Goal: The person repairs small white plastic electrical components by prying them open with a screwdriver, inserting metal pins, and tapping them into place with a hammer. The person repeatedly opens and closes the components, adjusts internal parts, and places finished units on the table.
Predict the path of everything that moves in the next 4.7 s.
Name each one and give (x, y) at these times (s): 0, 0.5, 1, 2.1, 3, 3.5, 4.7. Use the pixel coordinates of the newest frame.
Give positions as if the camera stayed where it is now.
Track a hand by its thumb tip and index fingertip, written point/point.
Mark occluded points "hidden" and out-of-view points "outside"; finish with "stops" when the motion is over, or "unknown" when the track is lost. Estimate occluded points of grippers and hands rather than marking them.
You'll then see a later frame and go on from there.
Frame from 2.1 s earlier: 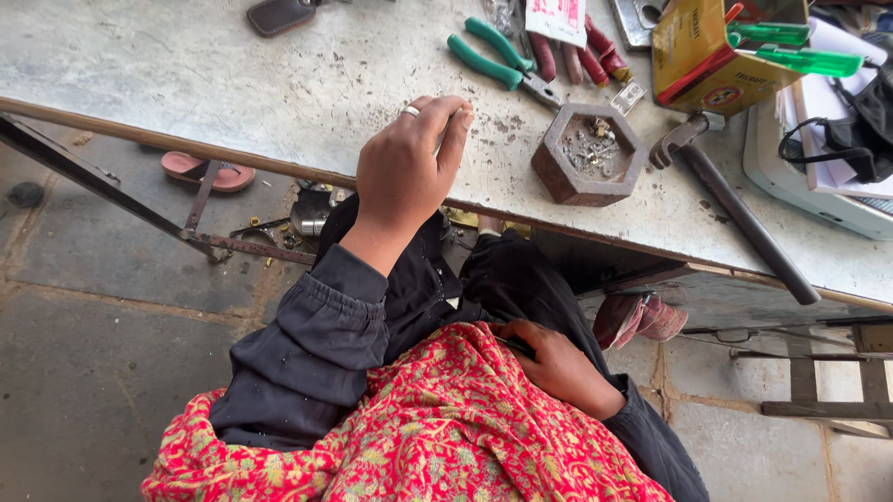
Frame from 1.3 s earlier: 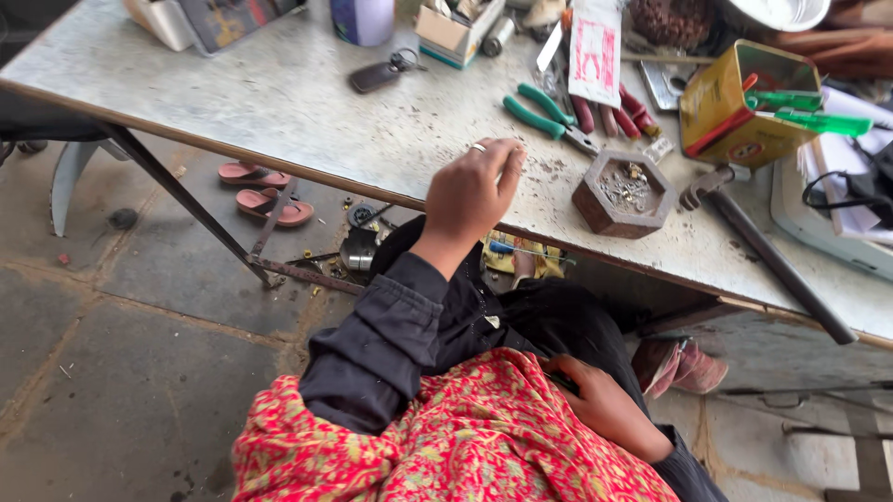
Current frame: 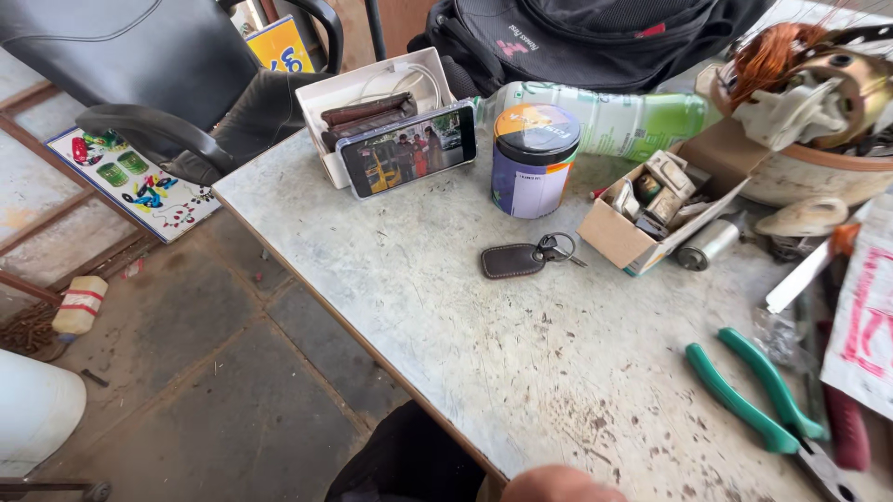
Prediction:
right hand: (531, 446)/(543, 434) (516, 439)/(527, 429) (516, 446)/(527, 438) outside outside outside outside

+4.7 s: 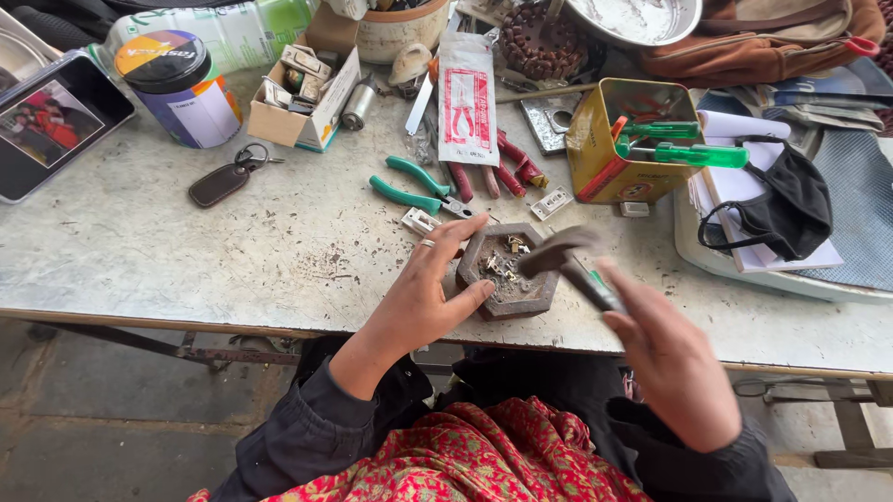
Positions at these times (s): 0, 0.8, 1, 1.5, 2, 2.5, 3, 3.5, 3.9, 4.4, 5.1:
claw hammer: (614, 304) (630, 292) (674, 298) stops
hexagonal metal tray: (508, 271) (509, 269) (513, 269) (527, 275) (513, 269) (508, 279) stops
bunch of small brass contacts: (516, 245) (516, 245) (516, 245) (516, 245) (516, 245) (516, 245) (501, 246) (498, 249) (505, 258) (495, 256) (471, 251)
left hand: (490, 289)/(482, 219) (487, 283)/(483, 233) (486, 274)/(483, 263) (521, 251)/(530, 241) (485, 257)/(493, 217) (498, 245)/(506, 228) (494, 245)/(494, 230) (490, 256)/(491, 232) (499, 262)/(498, 241) (503, 264)/(508, 241) (466, 242)/(466, 229)
right hand: (613, 324)/(614, 272) (613, 302)/(610, 255) (645, 291)/(648, 254) (591, 283)/(583, 260) (559, 224)/(533, 189) (539, 217)/(529, 188) (547, 214)/(549, 202) (526, 277)/(527, 249) (511, 262)/(523, 245) outside outside

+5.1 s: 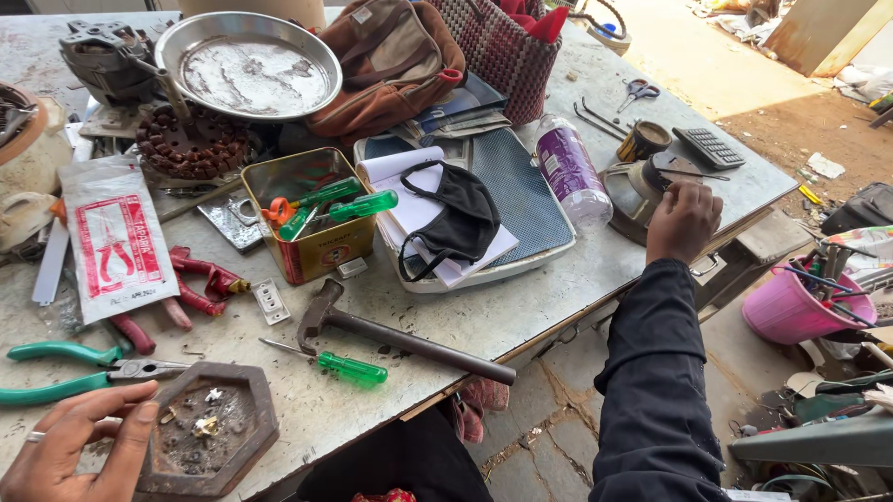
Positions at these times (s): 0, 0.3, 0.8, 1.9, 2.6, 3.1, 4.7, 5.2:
bunch of small brass contacts: (140, 420) (131, 421) (117, 421) hidden (193, 374) (82, 395) hidden hidden
left hand: (146, 404)/(140, 387) (154, 402)/(148, 384) (153, 406)/(152, 386) (106, 427)/(109, 412) (137, 402)/(132, 392) (24, 395)/(41, 376) unknown
right hand: (666, 195)/(671, 193) (665, 198)/(671, 185) (661, 197)/(662, 194) (180, 433)/(172, 415) (196, 354)/(173, 342) (36, 422)/outside (209, 436)/(182, 401) (202, 425)/(194, 372)

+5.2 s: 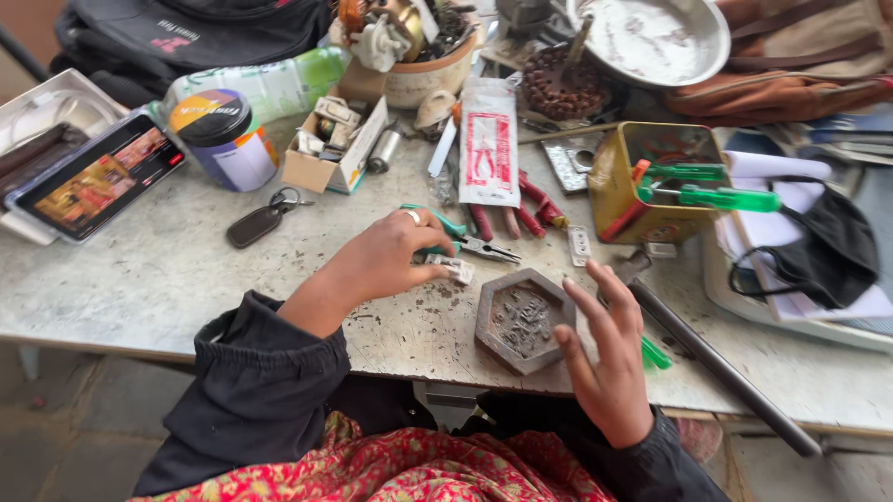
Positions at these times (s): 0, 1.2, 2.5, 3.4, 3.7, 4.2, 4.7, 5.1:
green-handled screwdriver: (652, 353) (652, 353) (652, 353) (613, 335) (616, 374) outside outside outside
claw hammer: (707, 357) (676, 343) (734, 360) (728, 390) stops
white plastic switch component: (449, 268) (585, 214) stops
white plastic switch with metal terminals: hidden hidden (494, 285) (496, 343) (382, 374) (401, 491) outside hidden
left hand: (451, 276)/(451, 253) (478, 271)/(480, 251) (458, 289)/(466, 278) (486, 367)/(483, 324) (372, 364)/(395, 309) (367, 468)/(425, 423) outside outside
right hand: (561, 328)/(570, 286) (599, 341)/(590, 307) (738, 376)/(747, 332) (616, 344)/(626, 310) (645, 389)/(633, 358) outside outside outside

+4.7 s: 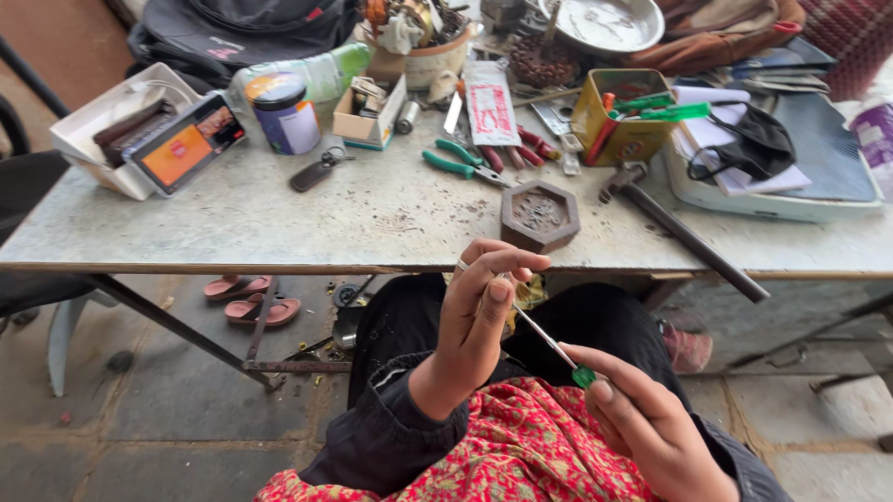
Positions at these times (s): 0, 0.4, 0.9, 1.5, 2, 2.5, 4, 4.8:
green-handled screwdriver: (576, 370) (588, 374) (602, 360) (601, 341) (659, 338) (627, 348) (565, 154) (561, 169)
white plastic switch with metal terminals: (505, 289) hidden hidden hidden (529, 320) (575, 350) (518, 159) (519, 169)
left hand: (496, 281)/(534, 268) (532, 293)/(555, 295) (545, 291)/(561, 293) (530, 274)/(554, 280) (513, 284)/(547, 293) (566, 320)/(594, 318) (523, 159)/(532, 132) (525, 172)/(528, 145)
right hand: (598, 394)/(569, 355) (595, 391)/(583, 351) (609, 369)/(606, 342) (603, 359)/(602, 325) (612, 364)/(624, 342) (592, 354)/(604, 344) (544, 185)/(545, 177) (540, 193)/(542, 191)

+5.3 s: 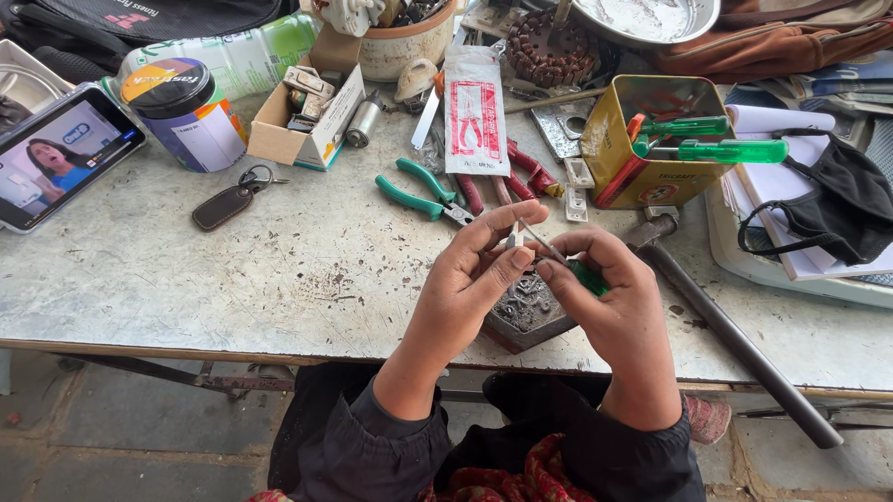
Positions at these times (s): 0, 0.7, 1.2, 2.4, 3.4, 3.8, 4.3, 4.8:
green-handled screwdriver: (578, 271) (573, 269) (577, 261) (535, 308) (502, 304) (518, 288) (538, 298) (538, 298)
white plastic switch with metal terminals: (513, 241) (517, 246) (520, 243) (421, 233) (408, 245) (415, 244) (485, 260) (492, 261)
left hand: (526, 253)/(534, 208) (527, 253)/(538, 212) (524, 254)/(535, 212) (392, 209)/(424, 180) (382, 234)/(411, 193) (389, 231)/(418, 192) (463, 231)/(503, 201) (469, 237)/(507, 209)
right hand: (543, 267)/(550, 258) (541, 269)/(548, 259) (546, 269)/(552, 254) (528, 326)/(512, 270) (504, 325)/(479, 276) (506, 293)/(505, 273) (497, 278)/(507, 269) (507, 283)/(509, 264)

